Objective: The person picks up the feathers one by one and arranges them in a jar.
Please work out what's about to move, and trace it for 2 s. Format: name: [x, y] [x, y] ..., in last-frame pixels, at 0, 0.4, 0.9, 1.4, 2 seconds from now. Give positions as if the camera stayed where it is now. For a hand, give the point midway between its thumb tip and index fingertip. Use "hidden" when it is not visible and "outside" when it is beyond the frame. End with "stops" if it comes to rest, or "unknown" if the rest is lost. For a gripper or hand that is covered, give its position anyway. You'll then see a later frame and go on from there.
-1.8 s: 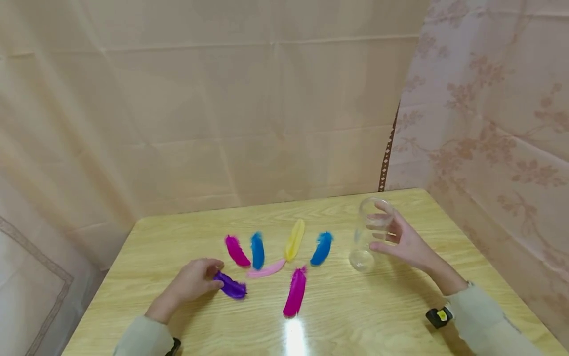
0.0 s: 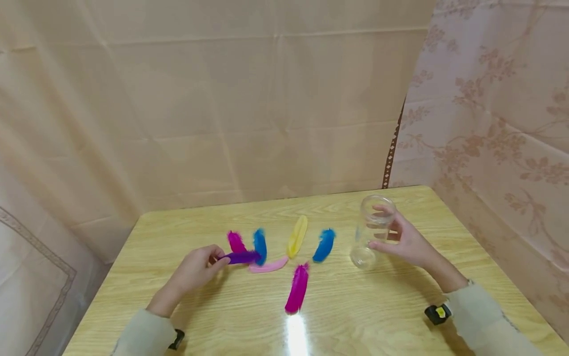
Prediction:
purple feather: [242, 257] [241, 249] [247, 250] [271, 244] [290, 234]
left hand: [228, 261] [230, 256] [239, 253] [259, 244] [290, 225]

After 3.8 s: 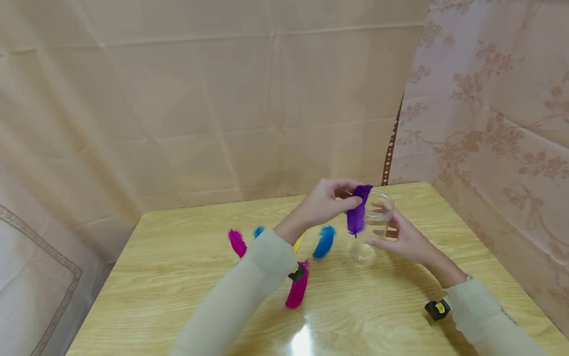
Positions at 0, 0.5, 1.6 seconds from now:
purple feather: [357, 210] [371, 192] [378, 193]
left hand: [364, 197] [379, 178] [388, 181]

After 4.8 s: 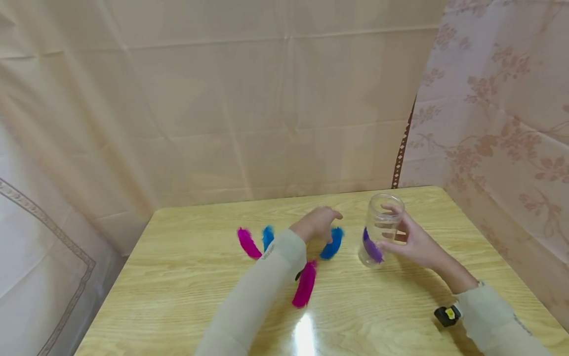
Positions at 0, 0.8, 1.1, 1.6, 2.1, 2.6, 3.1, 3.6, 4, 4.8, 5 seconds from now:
blue feather: [333, 245] [333, 245] [335, 243] [335, 243] [335, 243] [334, 237] [332, 229] [341, 226] [348, 224] [357, 217] [360, 214]
left hand: [338, 229] [337, 238] [337, 238] [338, 237] [339, 236] [339, 229] [337, 225] [346, 220] [353, 218] [362, 208] [366, 205]

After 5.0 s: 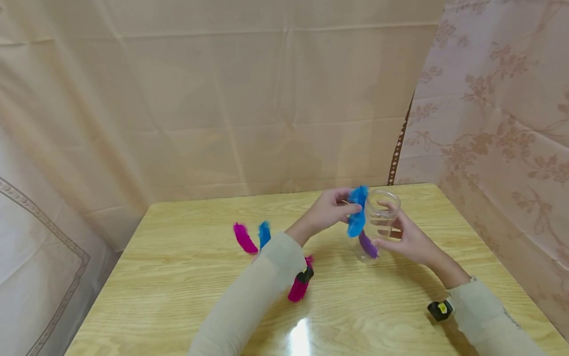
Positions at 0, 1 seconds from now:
blue feather: [357, 211] [370, 198]
left hand: [363, 202] [372, 190]

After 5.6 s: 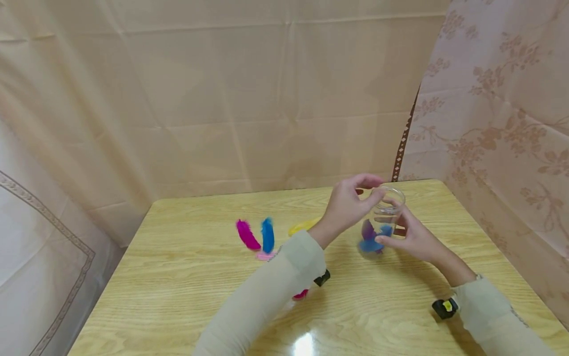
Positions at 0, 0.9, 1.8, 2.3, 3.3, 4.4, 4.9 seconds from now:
yellow feather: [306, 226] [306, 226] [306, 226] [306, 226] [316, 223] stops
left hand: [386, 187] [365, 185] [324, 215] [311, 225] [310, 225] [310, 230] [310, 231]

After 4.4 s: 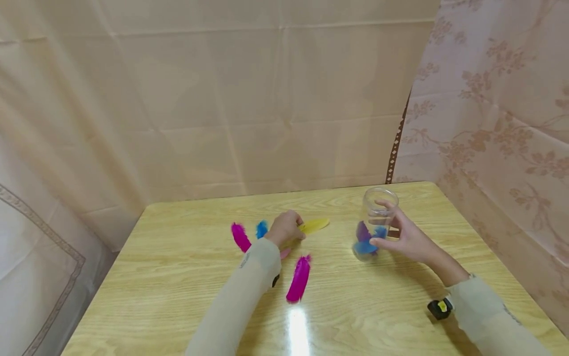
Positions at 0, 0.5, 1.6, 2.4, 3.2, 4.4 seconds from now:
yellow feather: [310, 226] [311, 227] [313, 230] [330, 212] [345, 201] [352, 195]
left hand: [305, 233] [305, 233] [306, 234] [324, 220] [342, 210] [351, 201]

